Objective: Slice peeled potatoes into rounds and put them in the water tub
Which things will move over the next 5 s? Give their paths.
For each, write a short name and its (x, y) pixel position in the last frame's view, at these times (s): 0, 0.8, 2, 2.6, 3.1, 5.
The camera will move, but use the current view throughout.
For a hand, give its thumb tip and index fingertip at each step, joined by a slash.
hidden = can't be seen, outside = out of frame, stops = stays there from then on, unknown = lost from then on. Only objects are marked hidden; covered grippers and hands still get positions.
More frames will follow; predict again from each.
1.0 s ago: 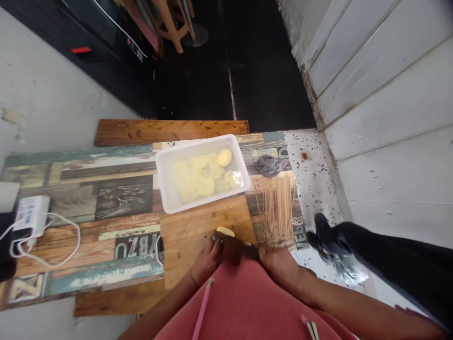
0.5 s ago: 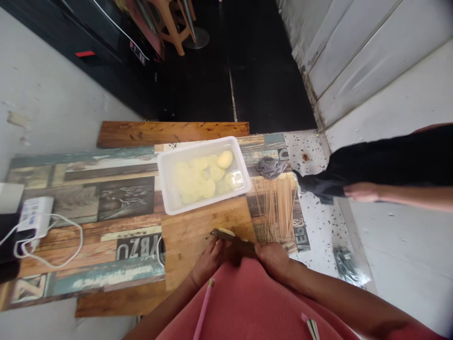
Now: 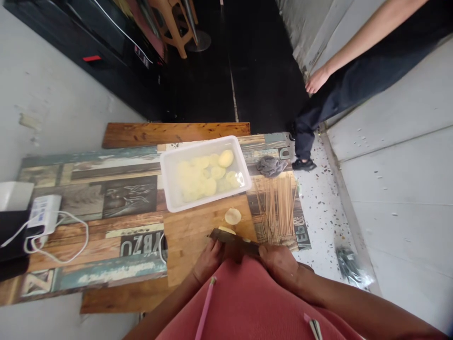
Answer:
dark-bladed kitchen knife: (236, 242) (238, 244) (238, 245) (243, 232) (239, 247) (233, 239)
right hand: (264, 253)/(262, 255) (267, 256)/(265, 258) (265, 257)/(265, 261) (273, 249)/(270, 252) (270, 262)/(268, 265) (257, 248)/(256, 250)

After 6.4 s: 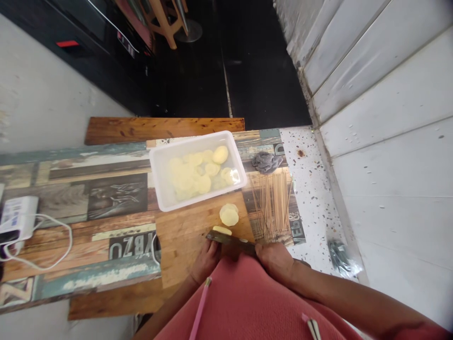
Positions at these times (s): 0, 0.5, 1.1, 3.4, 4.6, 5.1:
dark-bladed kitchen knife: (232, 243) (229, 239) (230, 228) (229, 233) (267, 226) (262, 222)
peeled potato: (222, 231) (221, 232) (221, 233) (221, 234) (222, 245) (222, 245)
right hand: (262, 251)/(260, 254) (257, 247)/(255, 249) (249, 239)/(251, 241) (247, 240)/(249, 242) (278, 235)/(278, 243) (278, 239)/(273, 244)

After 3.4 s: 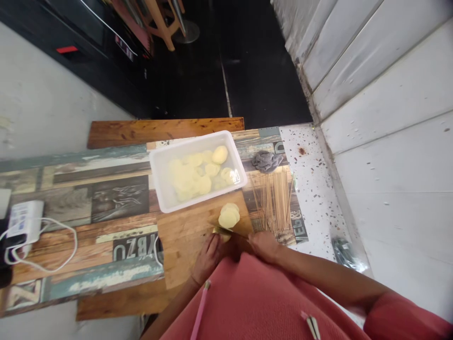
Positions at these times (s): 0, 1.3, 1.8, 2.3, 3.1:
dark-bladed kitchen knife: (231, 232) (269, 225) (263, 221) (260, 218) (260, 223)
peeled potato: (222, 234) (223, 245) stops
stack of round potato slices: (229, 215) (236, 216) (223, 208) (205, 197) hidden
left hand: (217, 247)/(225, 238) (233, 226)/(232, 211) unknown
right hand: (249, 240)/(251, 242) (279, 234)/(280, 242) (280, 238)/(275, 243) (277, 236)/(274, 241) (275, 238)/(274, 243)

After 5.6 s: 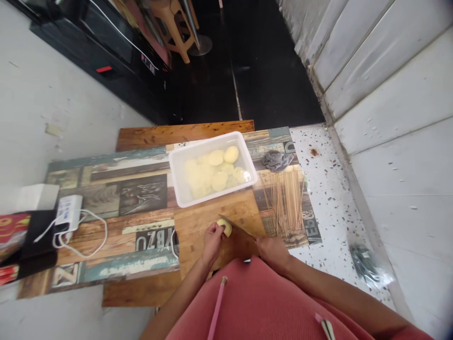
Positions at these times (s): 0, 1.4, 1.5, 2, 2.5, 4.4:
dark-bladed kitchen knife: (241, 233) (240, 229) (236, 237) (237, 240) (238, 238) (229, 225)
left hand: (224, 226)/(220, 234) (226, 239)/(231, 234) (222, 244)/(226, 243) (230, 246)/(226, 241) unknown
right hand: (259, 246)/(259, 246) (263, 242)/(262, 245) (266, 251)/(263, 251) (268, 255)/(264, 255) (268, 253)/(266, 254) (254, 236)/(253, 237)

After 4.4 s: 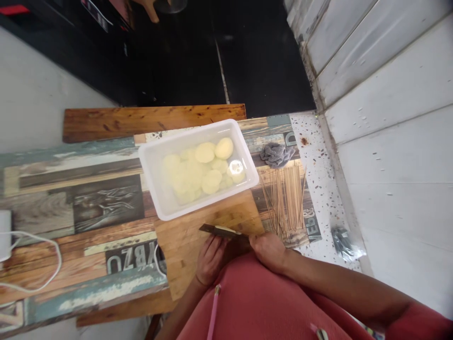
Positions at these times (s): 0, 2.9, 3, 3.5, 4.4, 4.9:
dark-bladed kitchen knife: (226, 233) (235, 249) (235, 249) (237, 250) stops
left hand: (222, 249)/(227, 242) (224, 254)/(223, 253) stops
right hand: (256, 243)/(254, 244) (273, 265)/(270, 270) stops

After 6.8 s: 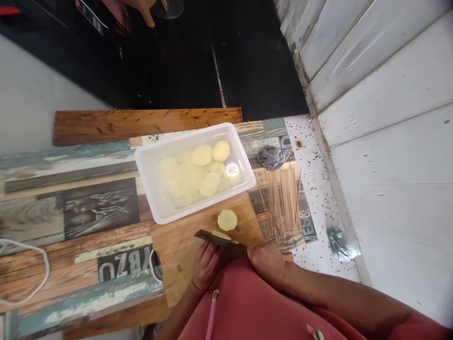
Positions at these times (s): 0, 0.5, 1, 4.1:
dark-bladed kitchen knife: hidden (222, 236) (227, 251) (211, 233)

